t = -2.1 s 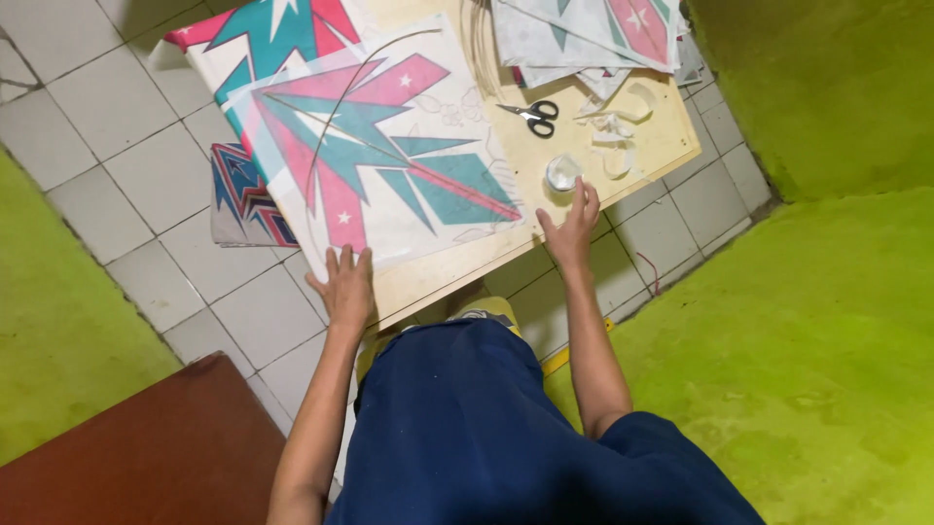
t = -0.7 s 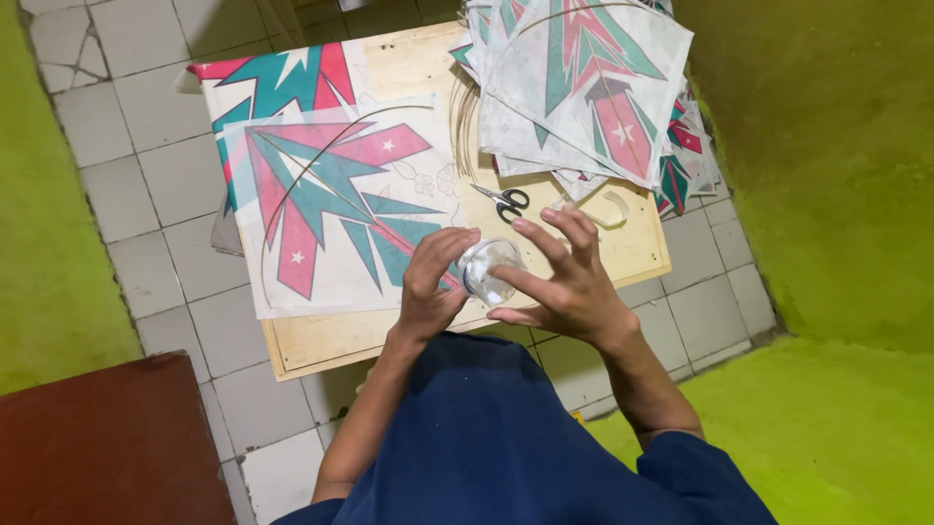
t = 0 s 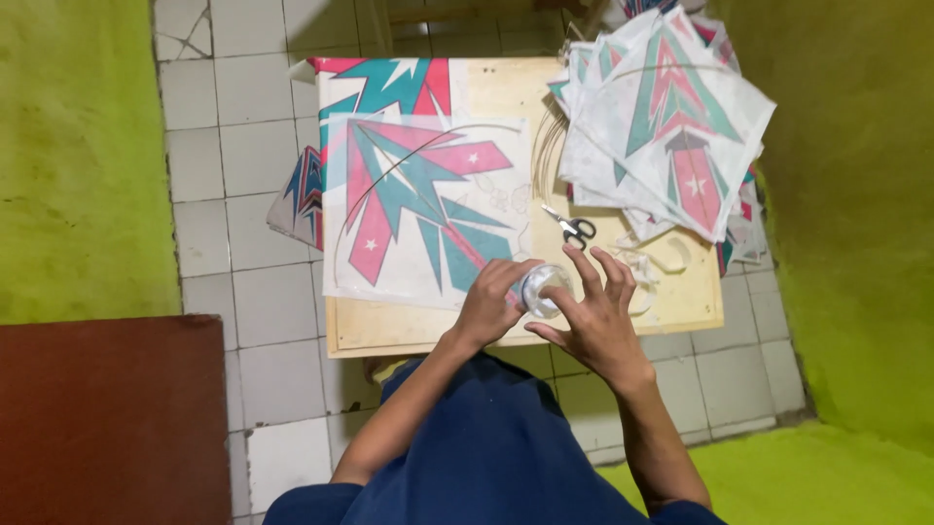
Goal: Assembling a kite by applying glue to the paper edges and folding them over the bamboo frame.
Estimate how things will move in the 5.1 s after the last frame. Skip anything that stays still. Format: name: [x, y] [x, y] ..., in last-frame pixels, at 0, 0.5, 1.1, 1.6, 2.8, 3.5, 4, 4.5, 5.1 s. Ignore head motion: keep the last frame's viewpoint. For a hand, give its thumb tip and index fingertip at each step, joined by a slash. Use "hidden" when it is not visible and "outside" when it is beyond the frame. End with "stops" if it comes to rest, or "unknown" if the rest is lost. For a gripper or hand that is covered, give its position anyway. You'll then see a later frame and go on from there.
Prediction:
small clear cup of white glue: [543, 290] [516, 308] [565, 293] stops
left hand: [532, 301]/[540, 263] [498, 322]/[506, 281] [383, 357]/[395, 319] [360, 347]/[392, 317] [370, 335]/[397, 319] [365, 339]/[399, 319] [371, 338]/[397, 322] [376, 335]/[400, 319] [395, 337]/[399, 315]
right hand: [532, 321]/[547, 294] [494, 321]/[534, 287] [535, 289]/[590, 278] [391, 310]/[410, 293] [404, 303]/[425, 295] [403, 308]/[424, 295] [382, 313]/[402, 295] [395, 314]/[417, 296] [533, 312]/[584, 303]

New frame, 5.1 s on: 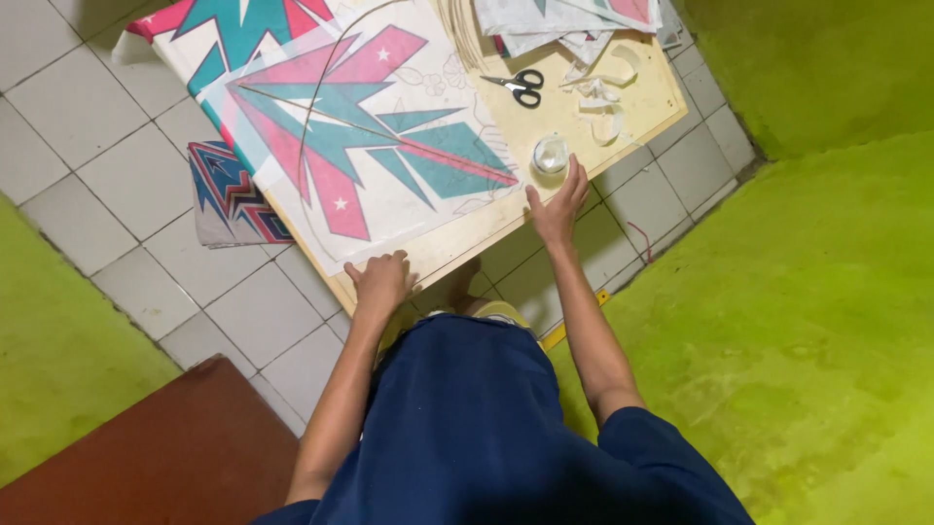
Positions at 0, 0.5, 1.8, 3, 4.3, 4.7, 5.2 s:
small clear cup of white glue: [549, 157] [553, 150] [487, 229] [520, 194] [565, 139] stops
left hand: [414, 280]/[405, 259] [474, 224]/[473, 200] [492, 229]/[463, 215] [517, 208]/[500, 180] [442, 272]/[420, 237] [439, 287]/[424, 245] [418, 279]/[423, 249]
right hand: [528, 188]/[573, 154] [542, 168]/[565, 116] [500, 248]/[496, 233] [532, 234]/[521, 172] [464, 232]/[463, 204] [439, 242]/[436, 218] [432, 244]/[425, 221]

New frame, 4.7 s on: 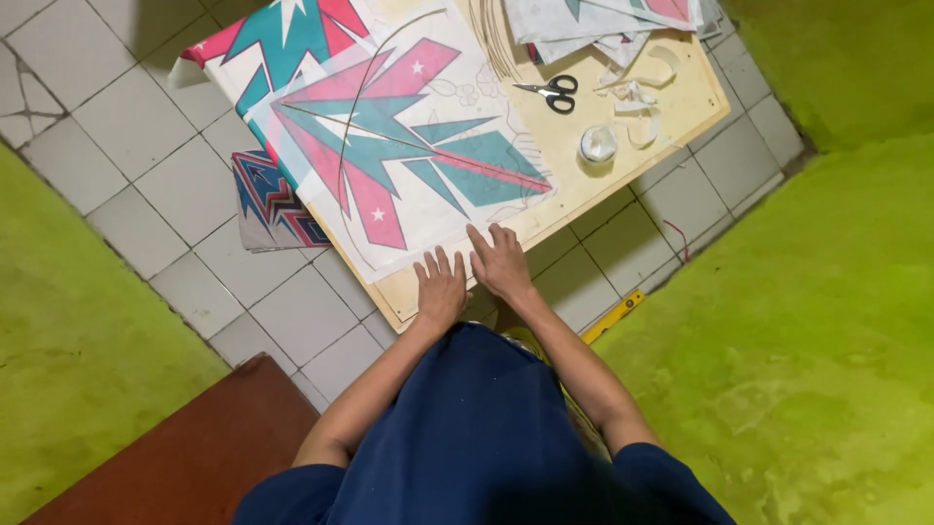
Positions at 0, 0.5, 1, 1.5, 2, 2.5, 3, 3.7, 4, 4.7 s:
small clear cup of white glue: [597, 146] [597, 146] [597, 146] [597, 146] [597, 146] [597, 146] [597, 146] [597, 146] [597, 146] [547, 207]
left hand: [472, 296]/[457, 254] [452, 288]/[456, 259] [438, 294]/[456, 259] [442, 290]/[456, 261] [442, 291]/[457, 259] [444, 290]/[456, 260] [438, 292]/[455, 260] [472, 290]/[457, 245] [485, 266]/[445, 241] [515, 212]/[543, 192]
right hand: [472, 253]/[469, 229] [465, 254]/[458, 232] [480, 252]/[471, 226] [473, 261]/[459, 232] [485, 260]/[459, 233] [485, 261]/[455, 236] [500, 256]/[470, 228] [510, 231]/[498, 220] [580, 183]/[603, 124] [562, 244]/[563, 173]

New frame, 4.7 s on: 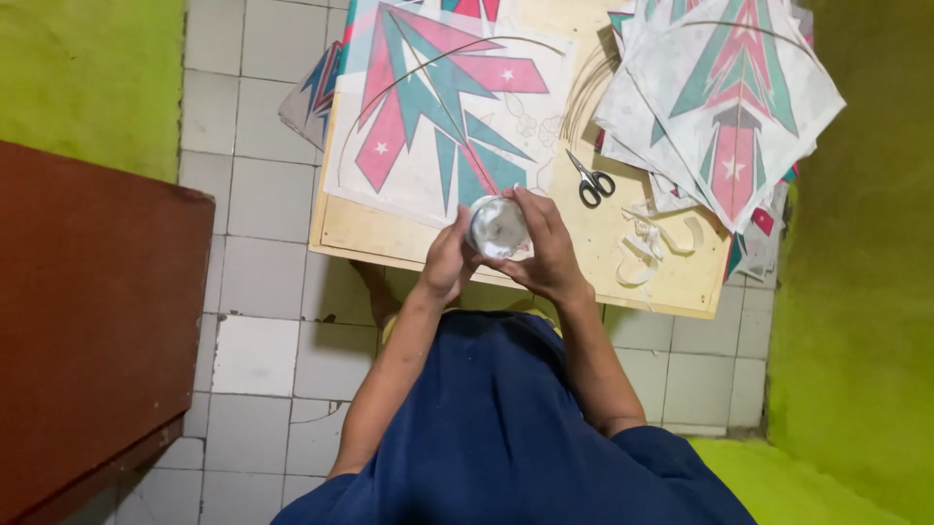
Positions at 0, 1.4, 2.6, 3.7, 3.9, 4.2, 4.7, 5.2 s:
small clear cup of white glue: [496, 227] [482, 221] [592, 230] stops
left hand: [465, 204]/[502, 212] [449, 210]/[484, 204] [419, 219]/[422, 196] [418, 233]/[442, 193] stops
right hand: [475, 254]/[516, 186] [486, 248]/[499, 238] [568, 235]/[622, 217] [431, 228]/[452, 217] [444, 228]/[463, 221] [434, 224]/[451, 214] [450, 233]/[469, 223] [430, 224]/[448, 213]

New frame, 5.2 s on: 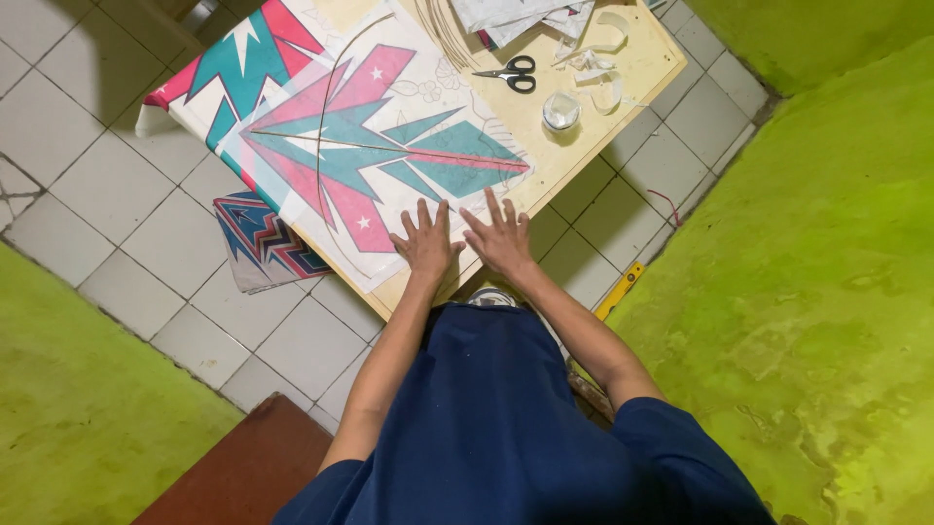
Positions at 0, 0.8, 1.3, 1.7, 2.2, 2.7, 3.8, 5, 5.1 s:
small clear cup of white glue: [560, 114] [560, 114] [560, 114] [560, 114] [569, 102] [660, 124] [603, 135] [565, 134] [564, 135]
left hand: [458, 247]/[444, 203] [462, 248]/[444, 204] [462, 248]/[444, 202] [454, 248]/[446, 210] [572, 154]/[540, 126] [645, 120]/[640, 99] [589, 137]/[587, 120] [564, 153]/[545, 133] [564, 156]/[544, 134]
right hand: [463, 233]/[462, 212] [481, 221]/[480, 196] [487, 218]/[481, 196] [552, 146]/[568, 85] [570, 127]/[571, 66] [644, 155]/[680, 90] [625, 160]/[617, 131] [598, 153]/[566, 101] [600, 147]/[571, 97]

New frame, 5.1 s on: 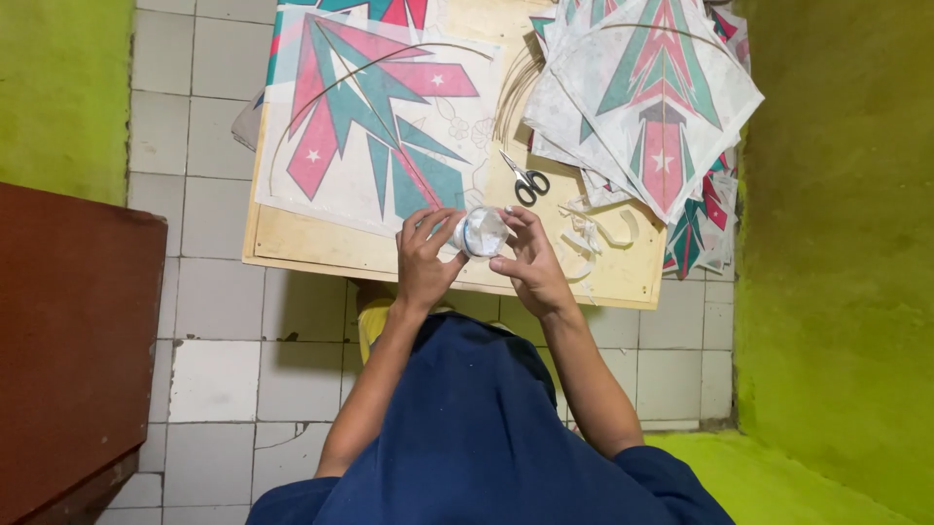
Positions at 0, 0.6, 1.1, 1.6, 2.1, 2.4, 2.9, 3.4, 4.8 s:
small clear cup of white glue: [480, 232] [534, 241] [534, 240] [534, 240] [534, 240] [534, 240] [534, 240] [534, 240] [566, 232]
left hand: [468, 249]/[465, 214] [470, 278]/[467, 256] [398, 271]/[395, 253] [369, 288]/[387, 258] [376, 273]/[387, 240] [377, 272]/[386, 239] [376, 271]/[385, 239] [375, 271]/[384, 238] [568, 257]/[569, 198]
right hand: [485, 264]/[508, 209] [514, 252]/[550, 215] [501, 244]/[541, 226] [403, 257]/[426, 233] [396, 246]/[421, 234] [391, 244]/[413, 232] [398, 242]/[418, 234] [411, 248]/[432, 237] [540, 248]/[610, 217]

